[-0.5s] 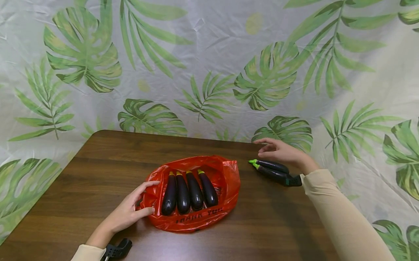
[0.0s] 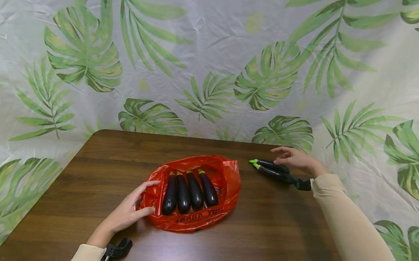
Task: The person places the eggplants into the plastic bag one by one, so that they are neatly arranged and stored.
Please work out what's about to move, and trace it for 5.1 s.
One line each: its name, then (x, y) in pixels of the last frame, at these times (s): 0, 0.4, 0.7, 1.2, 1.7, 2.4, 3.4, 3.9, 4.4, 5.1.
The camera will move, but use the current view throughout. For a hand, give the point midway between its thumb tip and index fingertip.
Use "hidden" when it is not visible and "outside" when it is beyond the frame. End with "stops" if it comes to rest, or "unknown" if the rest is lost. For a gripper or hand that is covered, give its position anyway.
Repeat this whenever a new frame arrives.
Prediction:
dark purple eggplant: (274, 174) (274, 174) (274, 174) (271, 176) (268, 179) (261, 186) (260, 181) (262, 174) (257, 167) (240, 163)
right hand: (274, 156) (281, 164) (281, 170) (277, 175) (273, 178) (264, 183) (264, 176) (267, 169) (264, 163) (248, 158)

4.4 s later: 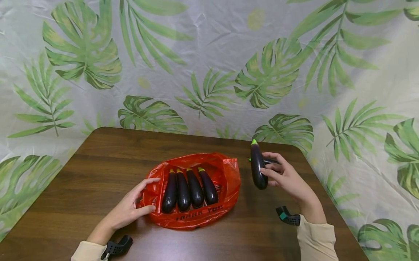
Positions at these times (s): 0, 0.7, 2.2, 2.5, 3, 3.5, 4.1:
dark purple eggplant: (258, 166) (242, 161) (198, 189) (194, 192) (189, 193) (184, 191) (182, 190)
right hand: (264, 162) (248, 156) (200, 183) (196, 186) (190, 187) (185, 185) (181, 180)

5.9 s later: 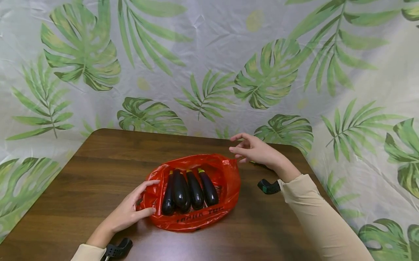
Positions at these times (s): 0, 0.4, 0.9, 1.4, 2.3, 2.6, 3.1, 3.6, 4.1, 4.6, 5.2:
dark purple eggplant: (270, 166) (270, 166) (270, 166) (270, 166) (268, 164) (269, 166) (271, 167) (273, 164) (274, 161) (275, 157) (274, 152)
right hand: (233, 145) (251, 143) (266, 148) (275, 157) (273, 165) (273, 167) (273, 167) (276, 164) (278, 159) (279, 154) (279, 149)

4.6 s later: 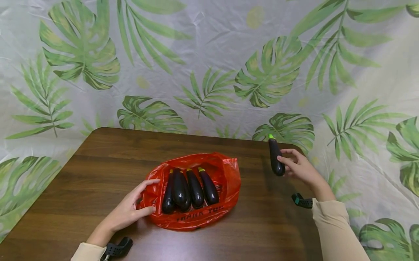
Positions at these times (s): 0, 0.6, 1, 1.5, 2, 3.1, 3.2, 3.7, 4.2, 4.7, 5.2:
dark purple eggplant: (276, 157) (275, 151) (271, 148) (265, 145) (253, 145) (218, 171) (216, 175) (209, 186) (203, 187) (203, 184) (204, 183)
right hand: (280, 153) (280, 148) (277, 144) (270, 141) (259, 142) (221, 167) (219, 170) (211, 181) stops

